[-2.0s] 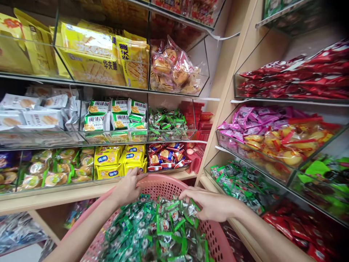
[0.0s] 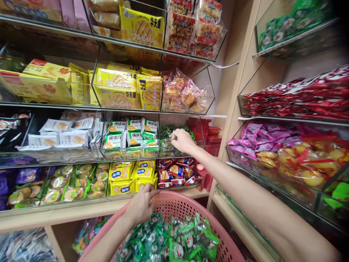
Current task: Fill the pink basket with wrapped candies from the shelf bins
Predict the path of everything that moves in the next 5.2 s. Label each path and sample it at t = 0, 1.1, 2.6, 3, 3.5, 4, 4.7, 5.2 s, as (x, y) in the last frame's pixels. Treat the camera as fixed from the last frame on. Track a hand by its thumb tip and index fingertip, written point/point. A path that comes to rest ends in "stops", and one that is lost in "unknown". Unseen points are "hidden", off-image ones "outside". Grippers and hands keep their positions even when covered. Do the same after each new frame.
pink perforated plastic basket: (162, 233) (163, 248) (164, 246) (164, 253) (166, 253) (164, 246) (164, 234) (163, 232)
green and clear wrapped candy: (171, 138) (187, 227) hidden hidden hidden hidden hidden hidden
green and clear wrapped candy: hidden hidden (182, 131) (200, 200) (219, 238) hidden hidden hidden
right hand: (175, 140)/(173, 142) (194, 246)/(192, 252) (181, 135)/(186, 129) (201, 211)/(192, 190) (228, 253)/(218, 230) outside/(212, 227) (175, 140)/(174, 130) (174, 135)/(173, 125)

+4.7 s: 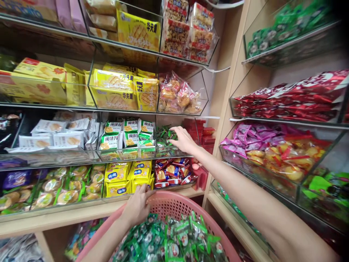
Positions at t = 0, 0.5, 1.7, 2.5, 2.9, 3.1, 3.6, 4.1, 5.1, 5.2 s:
pink perforated plastic basket: (161, 233) (159, 232) (164, 251) (162, 241) (162, 242) (161, 239) (162, 248) (164, 248) (159, 237) (159, 235)
green and clear wrapped candy: (172, 135) (173, 132) (183, 208) hidden hidden hidden hidden hidden hidden hidden
green and clear wrapped candy: hidden hidden hidden hidden hidden hidden (171, 136) (189, 200) (187, 205) (187, 205)
right hand: (171, 141)/(170, 131) (170, 136)/(169, 126) (182, 210)/(184, 206) (171, 208)/(179, 206) (171, 149)/(170, 152) (163, 142)/(164, 144) (175, 135)/(175, 139) (193, 193)/(192, 200) (190, 200)/(193, 207) (190, 201)/(194, 208)

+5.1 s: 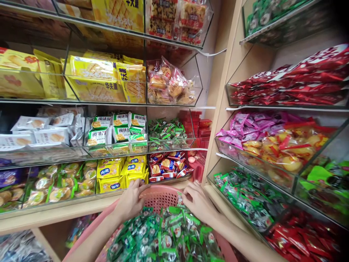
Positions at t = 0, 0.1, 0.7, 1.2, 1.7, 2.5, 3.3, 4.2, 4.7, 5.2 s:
pink perforated plastic basket: (153, 229) (153, 228) (154, 231) (153, 226) (154, 220) (153, 231) (155, 234) (152, 231) (153, 224) (152, 224)
green and clear wrapped candy: hidden hidden hidden hidden hidden (167, 129) (171, 145) (183, 202) hidden hidden
right hand: (184, 193)/(187, 200) (184, 194)/(187, 201) (184, 194)/(187, 199) (178, 174)/(178, 177) (164, 129)/(171, 125) (169, 126)/(173, 123) (178, 145)/(180, 140) (186, 204)/(184, 199) (178, 142)/(175, 140) (165, 136)/(163, 135)

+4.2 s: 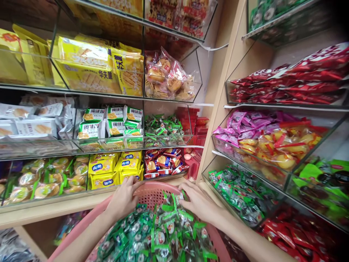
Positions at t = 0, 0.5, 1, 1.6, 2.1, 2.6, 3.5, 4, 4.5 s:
pink perforated plastic basket: (146, 227) (147, 220) (146, 221) (146, 226) (149, 242) (149, 243) (149, 242) (146, 237) (145, 225)
green and clear wrapped candy: hidden hidden hidden (163, 127) (171, 144) (189, 193) (189, 203) hidden hidden
right hand: (181, 200)/(179, 196) (175, 138)/(172, 136) (162, 133)/(159, 131) (166, 124)/(164, 126) (180, 142)/(178, 145) (195, 185)/(197, 193) (197, 199)/(195, 207) (175, 193)/(174, 200) (173, 204)/(170, 207)

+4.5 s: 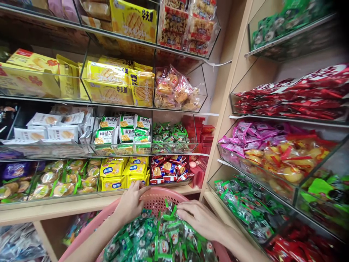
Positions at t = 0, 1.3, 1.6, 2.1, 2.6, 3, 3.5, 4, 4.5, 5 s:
pink perforated plastic basket: (150, 230) (151, 224) (151, 226) (151, 245) (153, 250) (152, 252) (152, 250) (151, 242) (153, 235) (152, 233)
green and clear wrapped candy: hidden hidden hidden (164, 138) (177, 218) (193, 230) hidden hidden hidden hidden
right hand: (178, 210)/(175, 214) (153, 137)/(160, 133) (157, 132)/(162, 131) (166, 138)/(169, 136) (176, 225)/(172, 217) (196, 238)/(183, 224) (209, 251)/(183, 222) outside/(181, 223) (175, 184)/(177, 177) (166, 139)/(172, 136)

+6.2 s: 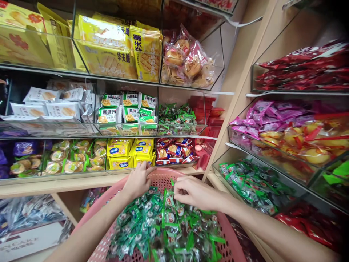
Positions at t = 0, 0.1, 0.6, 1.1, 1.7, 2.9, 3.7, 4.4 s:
pink perforated plastic basket: (158, 219) (158, 218) (159, 217) (159, 214) (158, 206) (158, 199) (158, 201) (155, 198)
right hand: (178, 196)/(181, 202) (175, 196)/(179, 201) (172, 192)/(174, 198) (174, 196)/(173, 195) (181, 135)/(183, 141) (181, 125)/(189, 111) (186, 121)/(188, 112) (188, 124)/(187, 118)

